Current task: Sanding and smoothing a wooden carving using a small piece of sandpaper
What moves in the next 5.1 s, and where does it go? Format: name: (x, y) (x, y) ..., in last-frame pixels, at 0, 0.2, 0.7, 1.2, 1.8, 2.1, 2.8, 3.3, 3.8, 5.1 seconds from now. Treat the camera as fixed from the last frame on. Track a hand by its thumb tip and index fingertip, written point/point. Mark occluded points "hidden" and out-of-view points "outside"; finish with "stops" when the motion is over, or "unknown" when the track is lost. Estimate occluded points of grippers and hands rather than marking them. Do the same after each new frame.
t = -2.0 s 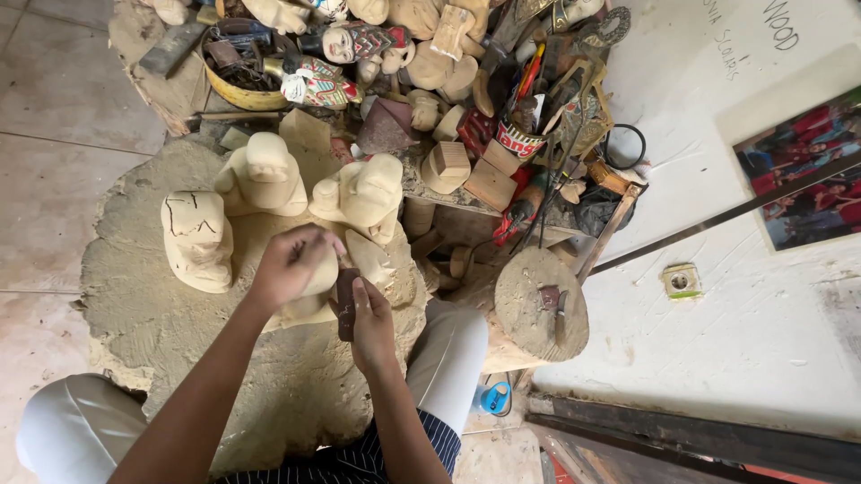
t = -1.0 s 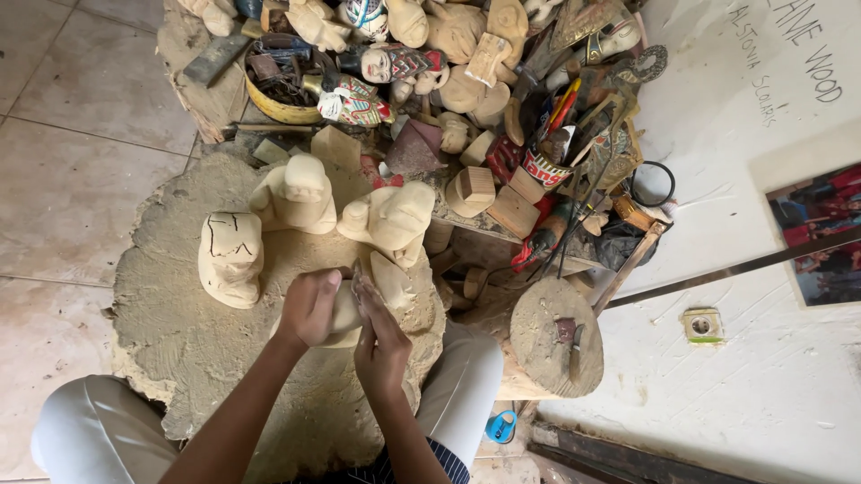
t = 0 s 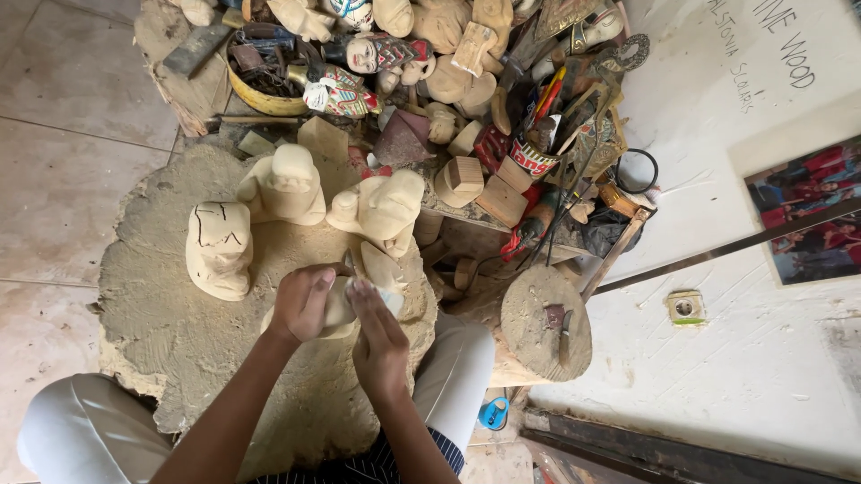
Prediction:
pale wooden figurine with a blocky head: (330, 307) (327, 307) (333, 305) (323, 300) (325, 291) (320, 290) (316, 285) (322, 296) (321, 300) (322, 291)
small brown sandpaper with blue-white backing: (361, 286) (357, 283) (383, 311) (359, 284) (361, 288) (347, 320) (346, 300) (351, 296) (358, 312) (350, 311)
left hand: (327, 272)/(325, 305) (335, 271)/(330, 298) (316, 272)/(354, 273) (320, 289)/(329, 270) (335, 264)/(327, 246) (339, 264)/(348, 243) (324, 264)/(335, 260) (321, 266)/(335, 262) (324, 269)/(338, 265) (318, 274)/(331, 279)
right hand: (372, 314)/(353, 292) (360, 306)/(339, 284) (403, 300)/(396, 290) (367, 287)/(354, 271) (364, 290)/(348, 281) (353, 319)/(351, 291) (358, 299)/(340, 320) (366, 297)/(334, 309) (363, 315)/(354, 306) (358, 307)/(350, 283)

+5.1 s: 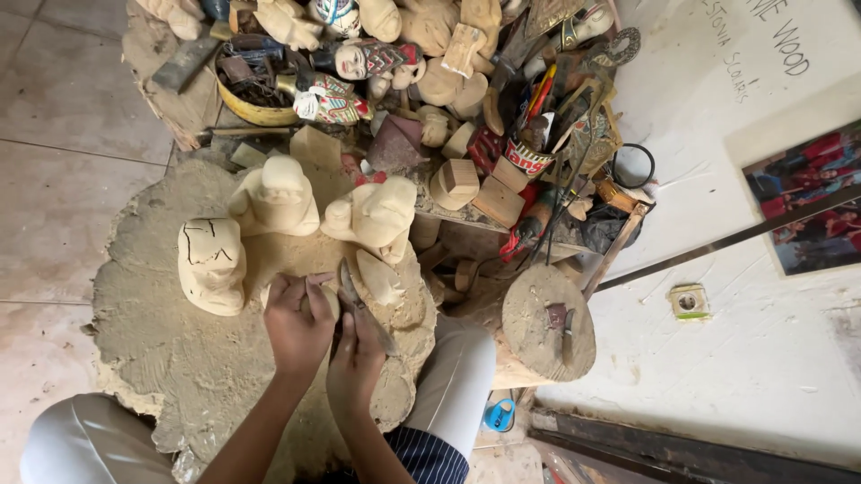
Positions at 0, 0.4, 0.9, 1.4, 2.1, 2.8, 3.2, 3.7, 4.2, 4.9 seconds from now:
pale wooden figurine with a blocky head: (313, 301) (313, 303) (312, 302) (312, 305) (313, 301) (310, 304) (314, 304) (313, 286) (314, 276) (316, 288)
small brown sandpaper with blue-white backing: (342, 320) (339, 334) (340, 332) (339, 291) (338, 332) (337, 287) (343, 305) (339, 303) (338, 313) (340, 278)
left hand: (309, 283)/(323, 288) (309, 283)/(323, 278) (304, 283)/(320, 271) (310, 286)/(326, 273) (310, 282)/(321, 277) (307, 286)/(323, 276) (324, 284)/(317, 248) (311, 284)/(319, 224) (314, 284)/(332, 235) (324, 295)/(344, 243)
right hand: (350, 317)/(341, 292) (354, 287)/(336, 280) (355, 318)/(342, 305) (345, 297)/(334, 280) (347, 320)/(335, 347) (344, 287)/(327, 274) (364, 283)/(343, 277) (347, 283)/(345, 282) (353, 292)/(354, 292) (349, 268)/(333, 259)

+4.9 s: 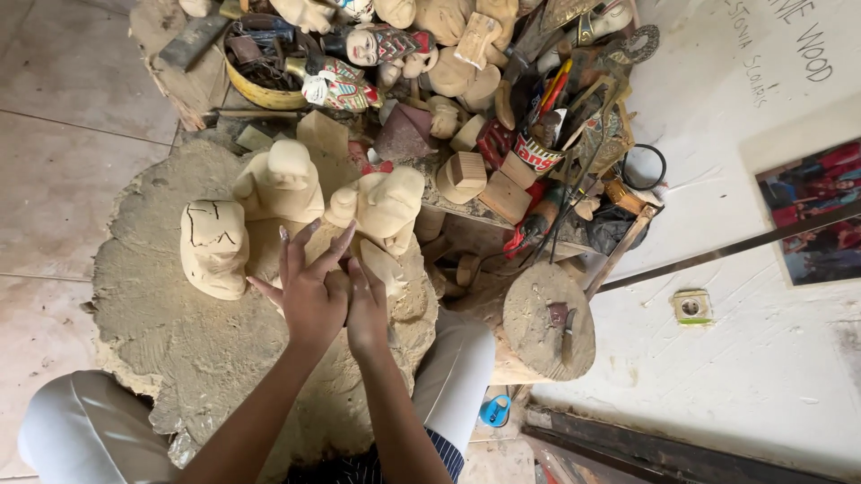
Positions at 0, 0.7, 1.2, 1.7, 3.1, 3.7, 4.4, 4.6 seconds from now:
pale wooden figurine with a blocky head: (323, 277) (332, 275) (333, 277) (337, 279) (345, 318) (283, 320) (266, 322) (266, 321)
small brown sandpaper with blue-white backing: (347, 268) (354, 321) (357, 318) (361, 316) (387, 324) (328, 307) (305, 301) (307, 304)
left hand: (330, 285)/(353, 233) (332, 282)/(358, 231) (339, 283)/(361, 230) (343, 280)/(368, 231) (342, 291)/(360, 266) (264, 333)/(262, 303) (239, 316)/(248, 306) (227, 324)/(245, 298)
right hand: (357, 258)/(340, 249) (369, 306)/(353, 281) (372, 297)/(372, 264) (376, 291)/(375, 260) (415, 309)/(412, 311) (332, 297)/(328, 283) (309, 310)/(297, 314) (320, 312)/(312, 291)

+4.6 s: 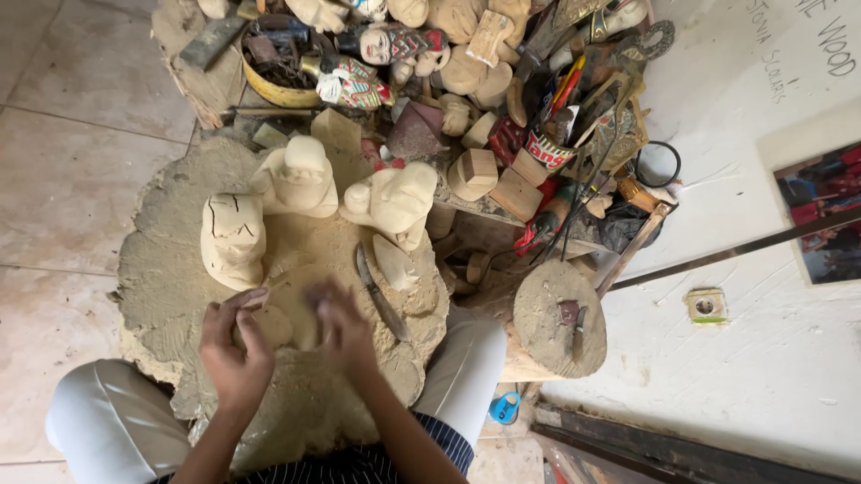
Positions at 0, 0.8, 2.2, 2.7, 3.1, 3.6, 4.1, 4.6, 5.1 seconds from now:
pale wooden figurine with a blocky head: (280, 315) (288, 312) (288, 315) (288, 324) (286, 318) (292, 335) (313, 338) (330, 348) (325, 369)
small brown sandpaper with blue-white backing: (319, 298) (330, 286) (338, 298) (325, 333) (320, 327) (359, 317) hidden hidden hidden
left hand: (242, 317)/(259, 292) (237, 323)/(255, 297) (238, 335)/(253, 305) (228, 338)/(248, 311) (228, 335)/(247, 312) (284, 367)/(285, 327) (319, 332)/(310, 303) (339, 304)/(359, 276) (306, 320)/(334, 280)
right hand: (332, 307)/(325, 286) (338, 290)/(324, 280) (343, 308)/(335, 301) (308, 349)/(295, 348) (292, 340)/(280, 315) (364, 292)/(359, 277) (310, 384)/(332, 309) (371, 341)/(347, 342) (349, 396)/(354, 348)

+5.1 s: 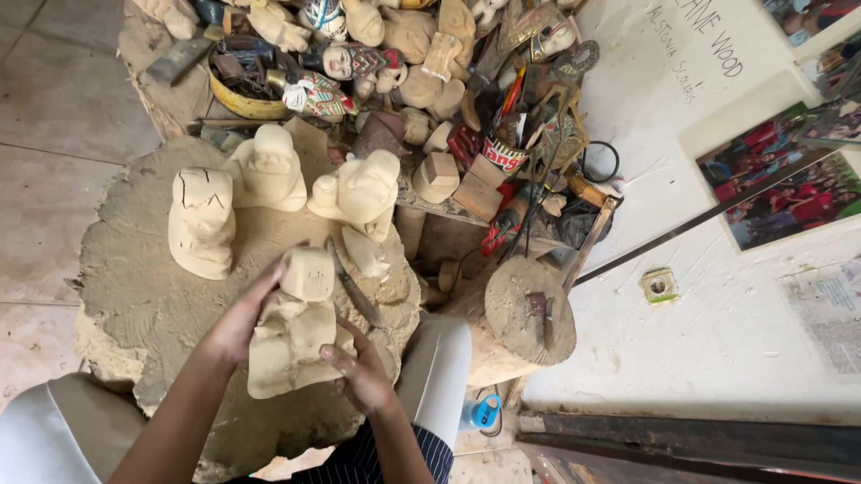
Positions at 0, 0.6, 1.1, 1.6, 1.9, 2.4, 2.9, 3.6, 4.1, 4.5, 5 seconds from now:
pale wooden figurine with a blocky head: (299, 325) (291, 296) (304, 271) (302, 260) (294, 259) (297, 266) stops
left hand: (279, 259)/(305, 242) (280, 304)/(258, 274) (277, 277)/(274, 257) (289, 260)/(278, 249) (297, 263)/(274, 249) (277, 257)/(274, 251) (271, 261)/(271, 253) (285, 280)/(268, 256) (288, 277)/(272, 254) (284, 282)/(268, 260) (287, 284)/(271, 262)
right hand: (324, 351)/(327, 317) (325, 319)/(328, 293) (310, 257)/(317, 245) (311, 254)/(325, 239) (310, 256)/(316, 245) (317, 259)/(308, 261) (291, 273)/(318, 238) (299, 279)/(317, 241) (302, 269)/(316, 232) (304, 280)/(320, 242) (307, 280)/(318, 244)

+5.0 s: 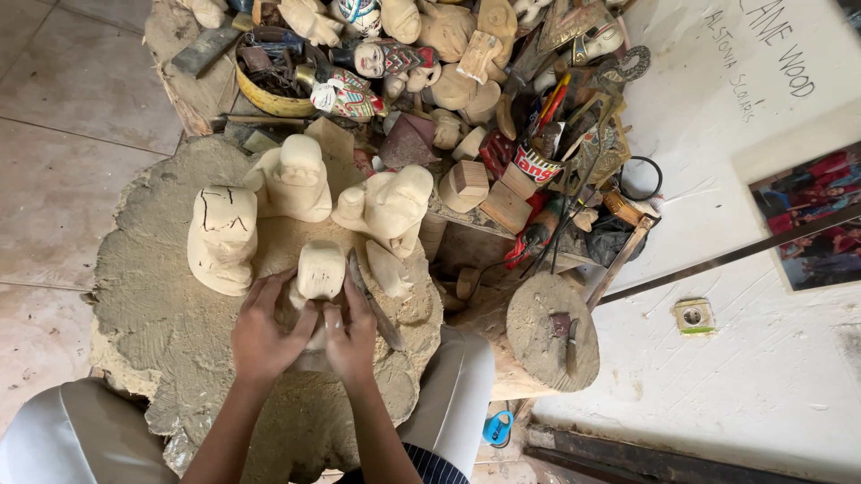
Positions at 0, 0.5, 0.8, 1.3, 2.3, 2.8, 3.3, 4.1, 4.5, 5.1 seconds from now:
pale wooden figurine with a blocky head: (316, 294) (316, 296) (314, 300) (315, 317) (310, 306) (303, 305) (297, 303) (307, 304) stops
small brown sandpaper with blue-white backing: hidden hidden hidden hidden (374, 305) (314, 288) hidden hidden hidden hidden
left hand: (309, 309)/(293, 283) (302, 316)/(290, 288) (310, 314)/(289, 284) (320, 329)/(283, 294) (313, 338)/(293, 290) (322, 317)/(293, 279) (316, 310)/(292, 288) (332, 326)/(303, 278) (322, 313)/(303, 285) (334, 325)/(304, 286)
right hand: (331, 309)/(345, 269) (330, 306)/(348, 262) (350, 295)/(340, 272) (350, 311)/(360, 293) (394, 300)/(396, 276) (310, 288)/(309, 263) (297, 264)/(303, 275) (304, 260)/(306, 276) (318, 304)/(299, 274) (307, 260)/(301, 272)

